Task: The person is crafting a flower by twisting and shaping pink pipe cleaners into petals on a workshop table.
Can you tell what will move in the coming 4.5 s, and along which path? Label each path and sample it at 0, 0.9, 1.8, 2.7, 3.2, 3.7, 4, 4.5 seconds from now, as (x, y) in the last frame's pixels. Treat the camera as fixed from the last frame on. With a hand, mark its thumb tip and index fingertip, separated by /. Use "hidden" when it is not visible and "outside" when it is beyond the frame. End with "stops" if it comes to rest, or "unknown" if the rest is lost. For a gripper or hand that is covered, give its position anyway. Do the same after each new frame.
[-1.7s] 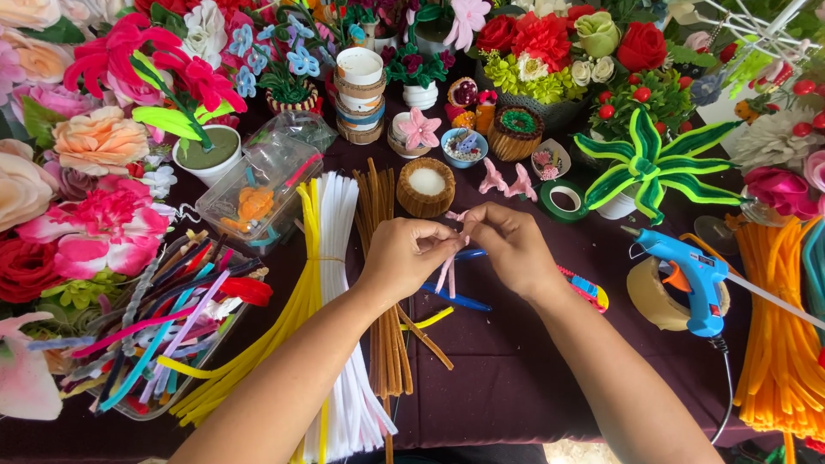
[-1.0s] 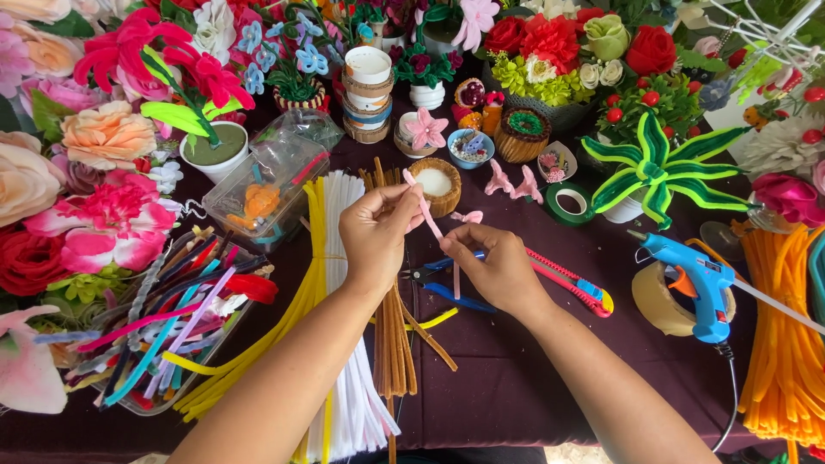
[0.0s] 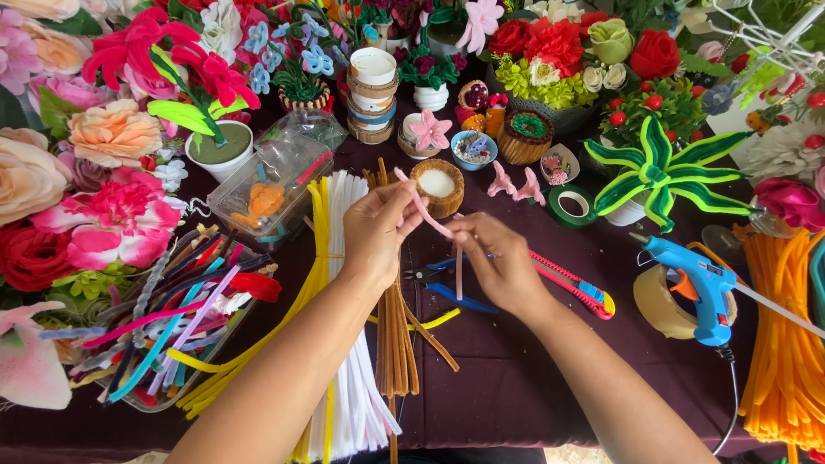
pink pipe cleaner petal bunch: (432, 219) (456, 232) (460, 242) (457, 240) (455, 237) (470, 237) (457, 243) (456, 221)
left hand: (414, 185)/(413, 183) (460, 225)/(459, 209) (464, 216)/(466, 205) (454, 212)/(453, 200) (437, 194)/(441, 186) (429, 215)/(445, 207) (465, 222)/(471, 210) (464, 220)/(465, 202)
right hand: (456, 234)/(443, 233) (448, 236)/(447, 237) (457, 240)/(454, 252) (459, 233)/(455, 231) (462, 234)/(457, 217) (473, 244)/(464, 248) (461, 255)/(452, 258) (452, 252)/(450, 248)

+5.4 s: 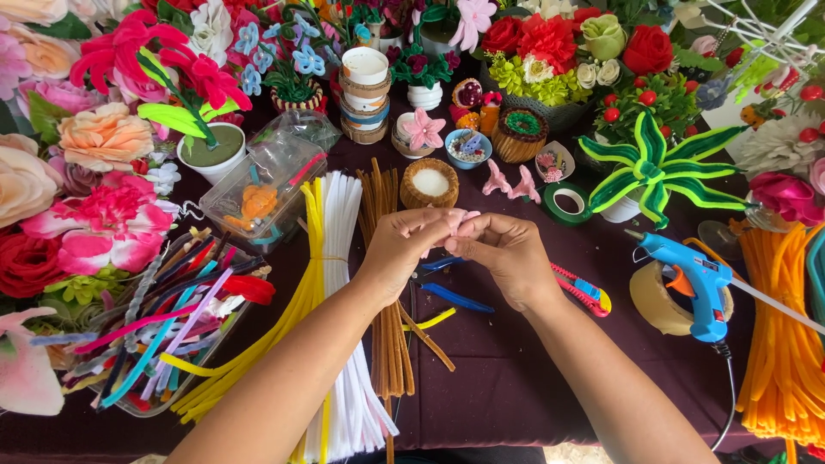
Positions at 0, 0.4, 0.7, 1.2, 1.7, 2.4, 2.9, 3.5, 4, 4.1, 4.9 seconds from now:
short pink pipe cleaner piece: hidden hidden hidden hidden hidden hidden (422, 220) (433, 212) (424, 231) (424, 232) (402, 300)
left hand: (458, 220)/(464, 207) (459, 226)/(459, 213) (454, 226)/(452, 215) (453, 215)/(449, 206) (452, 215)/(447, 208) (455, 220)/(449, 212) (457, 218)/(453, 198) (433, 204)/(420, 166) (435, 206)/(431, 184) (436, 206)/(431, 182) (445, 226)/(444, 194)
right hand: (441, 245)/(452, 234) (439, 244)/(449, 235) (448, 237)/(450, 239) (448, 245)/(453, 241) (451, 236)/(445, 242) (451, 231)/(447, 228) (465, 222)/(457, 224) (467, 230)/(463, 224) (466, 232)/(461, 228) (464, 231)/(461, 226) (448, 239)/(443, 223)

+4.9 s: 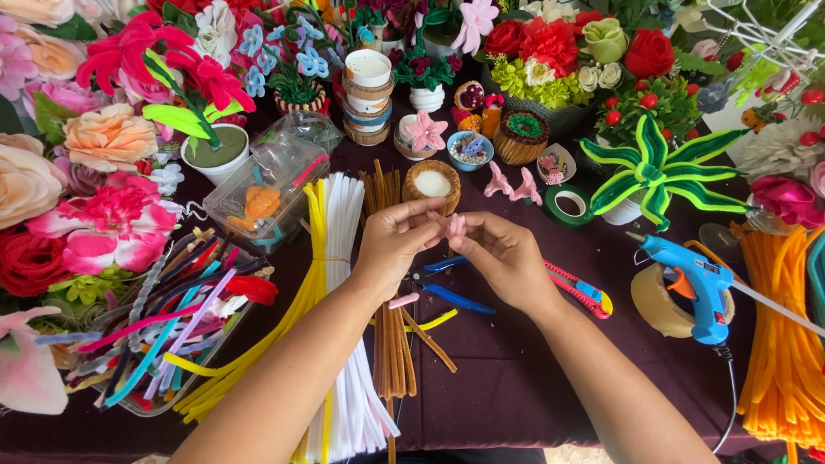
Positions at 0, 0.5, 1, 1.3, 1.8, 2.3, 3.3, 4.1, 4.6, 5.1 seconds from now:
pink pipe cleaner petal bunch: (455, 226) (497, 207) (492, 207) (499, 195) (471, 213) (470, 216) (471, 224) (491, 215) stops
short pink pipe cleaner piece: (404, 300) (404, 300) (446, 248) (475, 211) (468, 209) (460, 210) hidden hidden hidden hidden
left hand: (448, 227)/(446, 196) (445, 217)/(442, 210) (415, 296)/(412, 285) (480, 210)/(477, 198) (474, 216)/(472, 200) (456, 224)/(467, 197) (462, 221)/(467, 188) (469, 239)/(483, 181) (484, 229)/(496, 223) (480, 220)/(491, 234)
right hand: (450, 240)/(445, 224) (487, 208)/(489, 207) (479, 211)/(478, 206) (487, 205)/(486, 199) (466, 219)/(462, 222) (463, 227)/(459, 230) (466, 229)/(472, 222) (494, 201)/(495, 203) (483, 206)/(483, 212) (491, 205)/(488, 211)

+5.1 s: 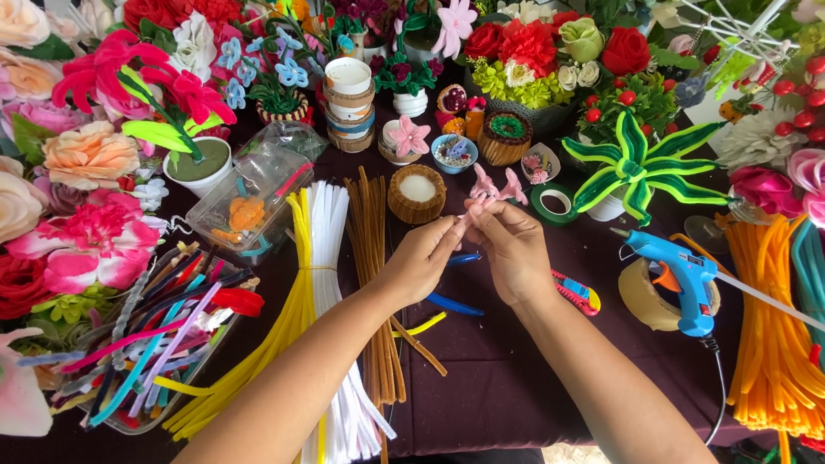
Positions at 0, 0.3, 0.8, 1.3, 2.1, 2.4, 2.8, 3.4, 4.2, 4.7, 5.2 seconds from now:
pink pipe cleaner petal bunch: (468, 219) (473, 217) (474, 216) (465, 213) (473, 234) (472, 224) (473, 219) (474, 227) (481, 252) (464, 238) (465, 215)
left hand: (463, 222)/(475, 236) (470, 228)/(469, 245) (468, 226)/(468, 247) (457, 221)/(464, 243) (460, 240)/(455, 263) (466, 229)/(461, 256) (459, 237)/(464, 246) (463, 234)/(478, 252) (466, 252)/(475, 272) (469, 246)/(481, 261) (465, 234)/(471, 233)
right hand: (473, 207)/(471, 213) (480, 205)/(475, 211) (481, 204)/(476, 210) (466, 203)/(479, 205) (469, 240)/(466, 242) (466, 232)/(472, 233) (467, 231)/(481, 233) (488, 220)/(474, 205) (477, 246)/(469, 242) (472, 245)/(473, 240) (472, 224)/(467, 227)

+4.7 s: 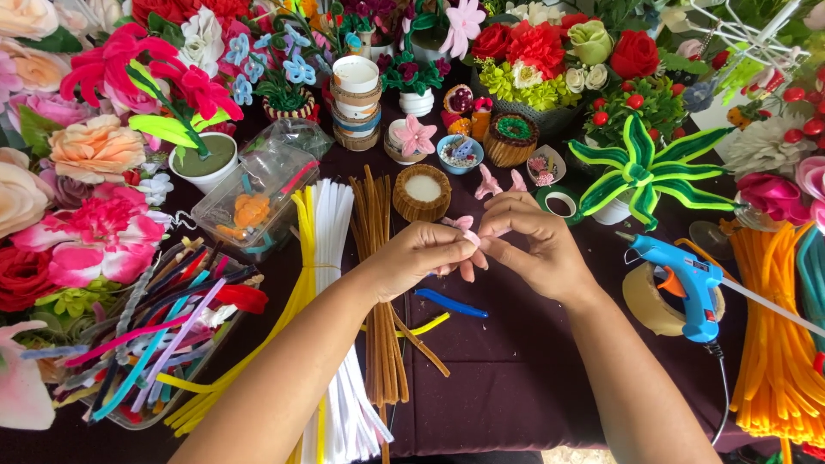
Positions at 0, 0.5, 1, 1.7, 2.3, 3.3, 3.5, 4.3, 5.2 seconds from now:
pink pipe cleaner petal bunch: (470, 238) (471, 215) (475, 227) (463, 233) (466, 227) (455, 221) (458, 215) (461, 227) (465, 216)
left hand: (475, 247)/(487, 262) (471, 235)/(477, 234) (472, 232)/(474, 222) (460, 221)/(464, 220) (464, 223)/(467, 209) (467, 223)/(460, 213) (460, 210)/(458, 198) (460, 224)/(459, 216) (467, 227)/(468, 224)
right hand: (478, 246)/(479, 240) (478, 224)/(473, 228) (484, 231)/(481, 228) (463, 225)/(459, 219) (464, 218)/(466, 208) (453, 227)/(452, 210) (462, 220)/(461, 203) (468, 228)/(462, 222) (472, 218)/(474, 216)

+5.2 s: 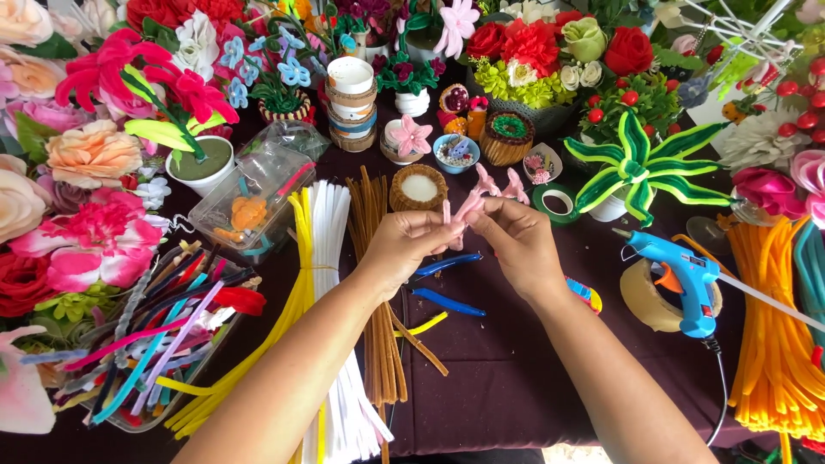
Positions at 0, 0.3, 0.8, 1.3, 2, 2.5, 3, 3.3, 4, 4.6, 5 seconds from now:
pink pipe cleaner petal bunch: (460, 215) (459, 209) (459, 213) (464, 218) (464, 228) (465, 232) (462, 225) (461, 215) (459, 218) (465, 241) (456, 248)
left hand: (462, 226)/(464, 223) (460, 220)/(464, 217) (464, 226)/(464, 220) (466, 236)/(457, 231) (463, 223)/(464, 227) (465, 229)/(467, 235) (466, 229)/(466, 226) (459, 228)/(461, 220) (462, 215)/(461, 203) (465, 257)/(467, 246) (460, 256)/(462, 248)
right hand: (467, 217)/(469, 215) (472, 210)/(470, 209) (461, 216)/(461, 217) (460, 217)/(462, 213) (470, 212)/(470, 207) (469, 215)/(470, 213) (468, 212)/(475, 197) (464, 215)/(480, 187) (460, 221)/(462, 214) (470, 250)/(457, 217) (461, 248)/(454, 242)

